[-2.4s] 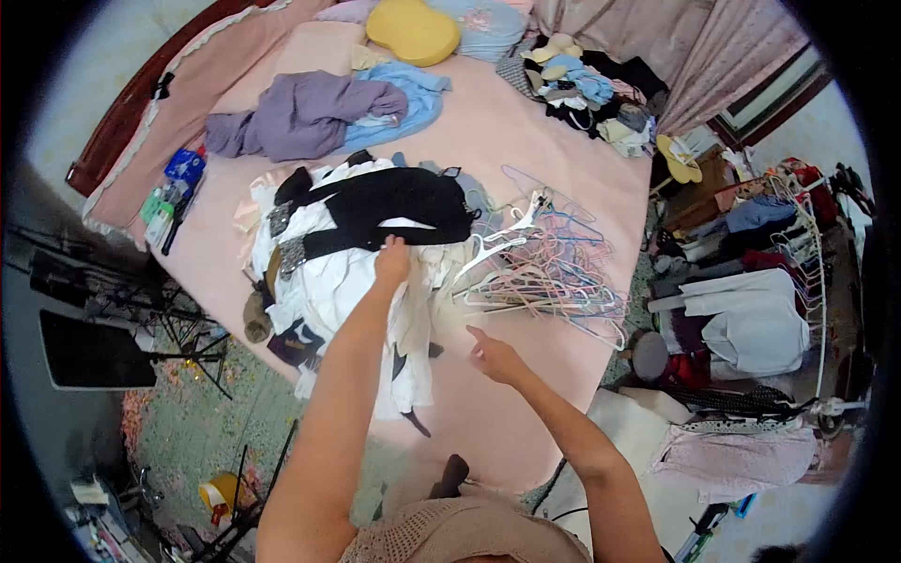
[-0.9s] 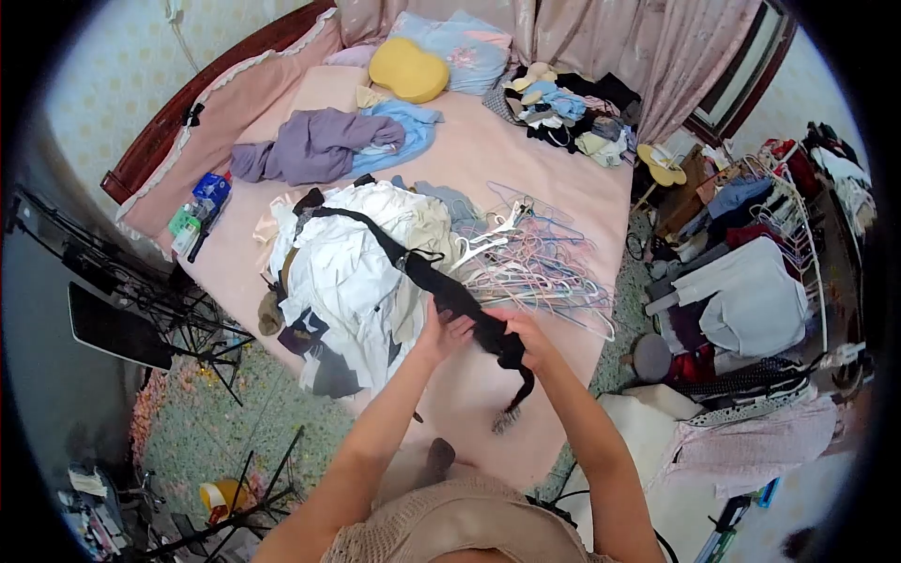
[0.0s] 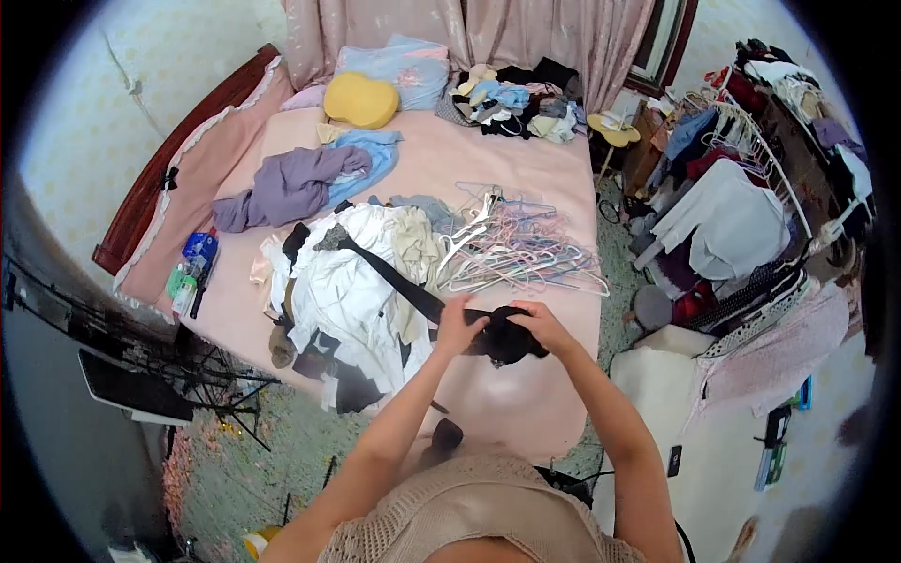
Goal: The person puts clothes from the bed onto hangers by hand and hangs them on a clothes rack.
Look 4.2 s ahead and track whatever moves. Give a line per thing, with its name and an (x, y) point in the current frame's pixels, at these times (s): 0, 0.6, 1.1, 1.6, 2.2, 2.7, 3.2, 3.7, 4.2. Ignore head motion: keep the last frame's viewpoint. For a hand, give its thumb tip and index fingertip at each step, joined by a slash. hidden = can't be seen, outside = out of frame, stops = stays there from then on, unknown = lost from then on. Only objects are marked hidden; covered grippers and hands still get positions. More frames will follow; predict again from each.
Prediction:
black strappy top with sequined trim: (496, 332) (472, 324) (485, 317) (476, 315) (448, 330) (453, 323) (455, 312) stops
white plastic hanger: (462, 241) (462, 241) (462, 241) (462, 241) (462, 241) (462, 241) (451, 244) (460, 253) (447, 266)
left hand: (483, 317)/(473, 301) (449, 307)/(445, 303) (421, 290)/(421, 281) (440, 304)/(453, 304) (414, 285)/(425, 291) (447, 285)/(452, 290) (439, 302)/(444, 309) (434, 301)/(440, 308) (445, 291)/(453, 293)
right hand: (511, 316)/(502, 312) (516, 302)/(515, 310) (574, 303)/(576, 309) (587, 297)/(574, 302) (532, 322)/(531, 322) (454, 294)/(453, 297) (470, 243)/(470, 236) (480, 241)/(475, 236) (475, 292)/(475, 292)

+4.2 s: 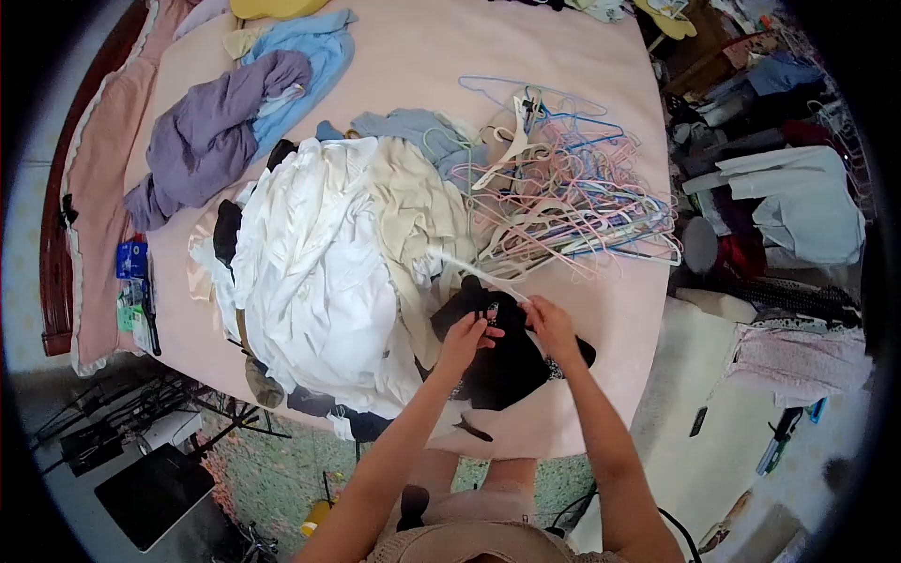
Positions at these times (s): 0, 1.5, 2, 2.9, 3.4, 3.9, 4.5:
black strappy top with sequined trim: (504, 355) outside outside outside outside outside outside
white plastic hanger: (481, 276) outside outside (628, 547) (615, 534) (614, 521) (634, 527)
left hand: (483, 319)/(494, 313) (564, 521)/(583, 497) (568, 544)/(596, 514) (568, 514)/(574, 496) (553, 499)/(556, 487) (544, 506)/(549, 497) (566, 526)/(572, 512)
right hand: (528, 311)/(527, 305) (626, 554)/(616, 543) outside/(623, 555) (675, 542)/(659, 539) (660, 545)/(688, 520) (652, 531)/(647, 519) (655, 546)/(683, 528)

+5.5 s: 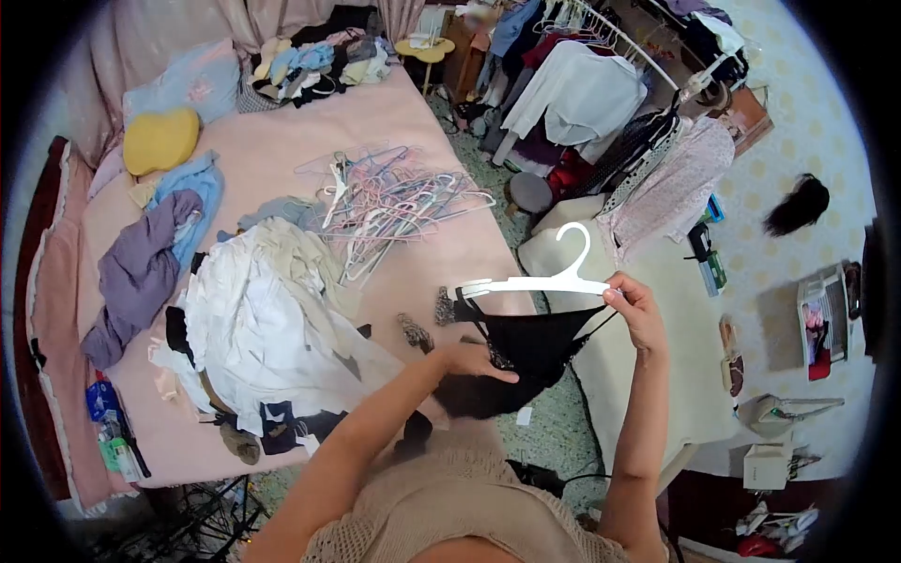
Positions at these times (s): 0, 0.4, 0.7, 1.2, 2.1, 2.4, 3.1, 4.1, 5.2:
black strappy top with sequined trim: (518, 355) (491, 322) (483, 322) (477, 318) (473, 331) stops
white plastic hanger: (552, 283) (511, 263) (489, 261) (482, 256) stops
cream top: (298, 270) (298, 270) (298, 270) (298, 270) (271, 255) (245, 247) (199, 292) (203, 338) (301, 322)
left hand: (517, 386)/(502, 367) (474, 322)/(461, 321) (456, 306)/(442, 303) (450, 324)/(444, 318) (297, 289)/(296, 276) (280, 272)/(281, 266) (300, 368)/(301, 353) (201, 272)/(210, 255) (279, 252)/(284, 240)
right hand: (604, 294)/(604, 297) (542, 273)/(542, 277) (517, 266)/(517, 269) (488, 303)/(484, 295) (370, 355)/(367, 347) (347, 344)/(346, 339) (273, 337)/(273, 329) (390, 264)/(380, 259) (464, 195)/(454, 157)

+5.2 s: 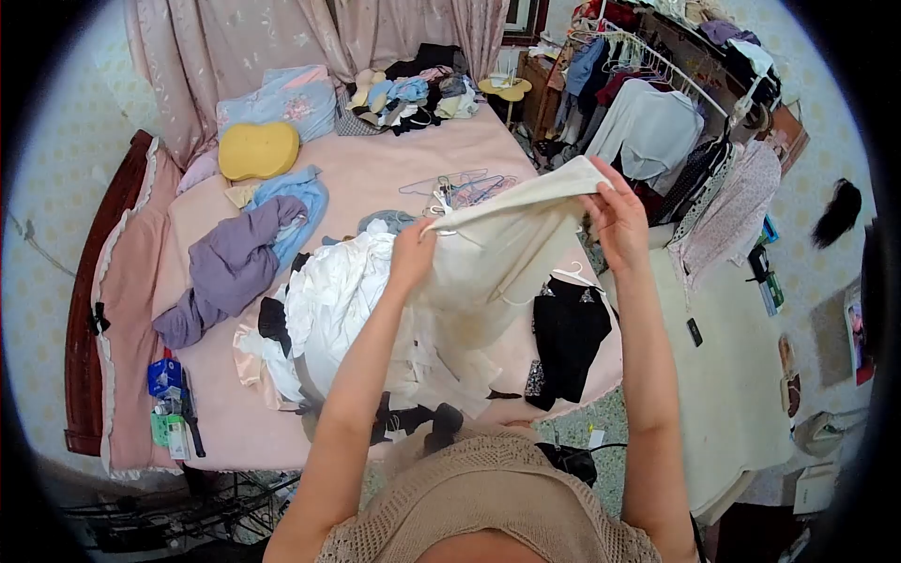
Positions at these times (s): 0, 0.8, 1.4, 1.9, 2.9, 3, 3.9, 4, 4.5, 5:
cream top: (500, 253) (496, 259) (509, 273) (452, 259) (494, 283) (491, 279) (474, 340) (478, 337) (494, 313) (485, 316)
left hand: (433, 232)/(435, 224) (506, 200)/(522, 198) (459, 270)/(470, 263) (440, 208)/(461, 207) (455, 254)/(466, 235) (435, 244)/(446, 226) (454, 298)/(463, 306) (447, 297)/(455, 304) (472, 282)/(473, 288) (464, 289)/(468, 293)
right hand: (600, 185)/(589, 161) (480, 260)/(484, 242) (579, 199)/(547, 189) (494, 260)/(502, 234) (546, 212)/(557, 207) (577, 205)/(585, 200) (517, 306)/(521, 314) (516, 288)/(516, 295) (523, 254)/(525, 250) (523, 243)/(528, 242)

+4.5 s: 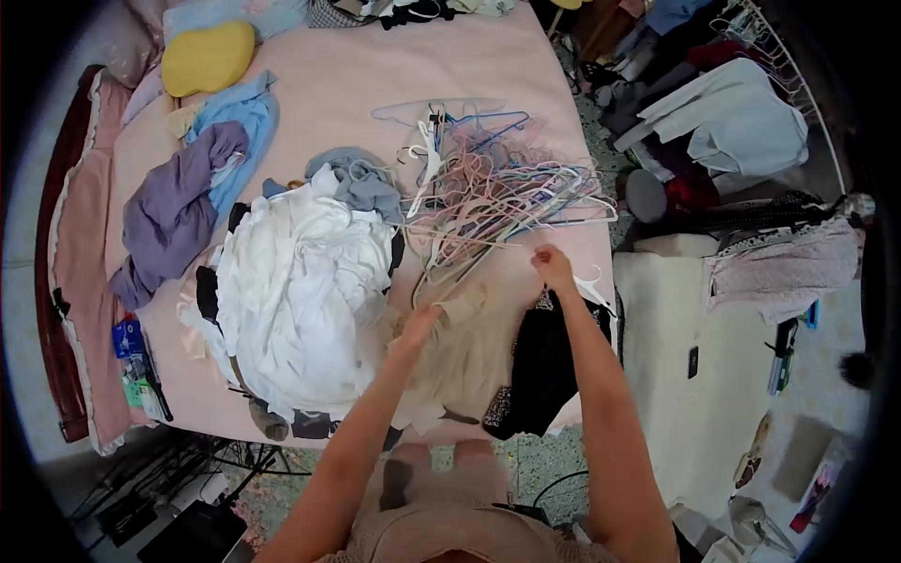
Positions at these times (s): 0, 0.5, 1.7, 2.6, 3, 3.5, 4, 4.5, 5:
cream top: (462, 349) (452, 339) (435, 382) (430, 462) (401, 480) (383, 489) (377, 492) (390, 510) (400, 513)
pink hanger: hidden (493, 231) (555, 331) (495, 424) (503, 476) (425, 454) (410, 459) (430, 489) (459, 502)
left hand: (439, 307)/(442, 305) (431, 298)/(437, 300) (383, 320)/(394, 313) (428, 432)/(429, 408) (404, 481)/(409, 460) (306, 451)/(319, 434) (274, 426)/(296, 409) (372, 462)/(369, 444) (334, 468)/(338, 448)
right hand: (527, 258)/(531, 250) (532, 231)/(540, 230) (603, 342)/(618, 356) (554, 452)/(572, 460) (406, 486)/(410, 476) (524, 473)/(534, 466) (531, 503)/(542, 508) (500, 532)/(500, 531) (560, 533)/(572, 524)

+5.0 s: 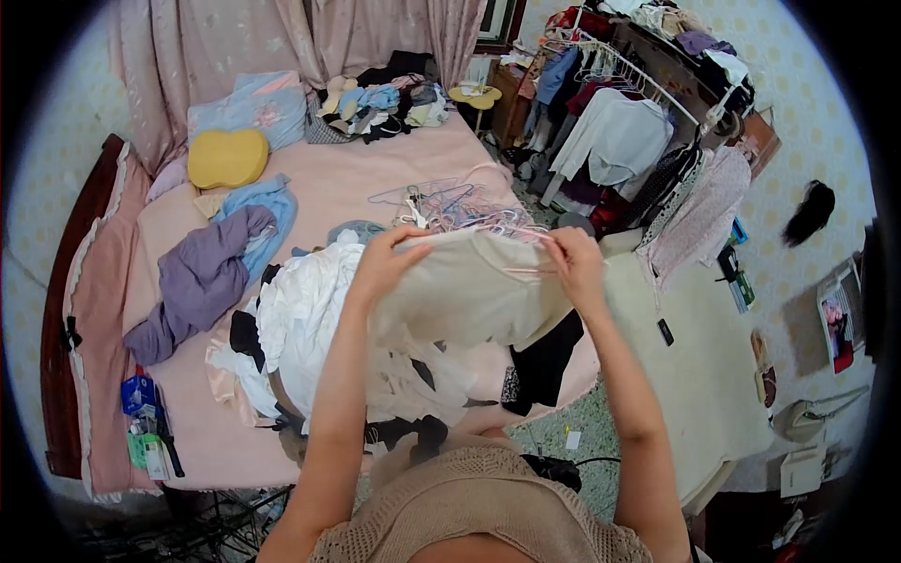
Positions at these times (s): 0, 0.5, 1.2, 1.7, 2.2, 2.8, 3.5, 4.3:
cream top: (465, 293) (464, 268) (479, 280) (477, 277) (476, 262) (474, 282) (475, 271) (506, 261)
pink hanger: (490, 228) (533, 208) (496, 206) (497, 208) (466, 193) (486, 206) (514, 214) (554, 180)
left hand: (427, 246)/(426, 241) (351, 223)/(356, 224) (437, 220)/(424, 221) (438, 228)/(436, 220) (407, 217)/(404, 215) (428, 223)/(421, 223) (375, 213)/(380, 214) (465, 262)/(460, 248)
right hand: (548, 243)/(551, 240) (574, 233)/(578, 231) (562, 238)/(568, 225) (561, 234)/(567, 237) (567, 234)/(570, 241) (560, 229)/(563, 228) (575, 232)/(579, 235) (590, 222)/(589, 223)

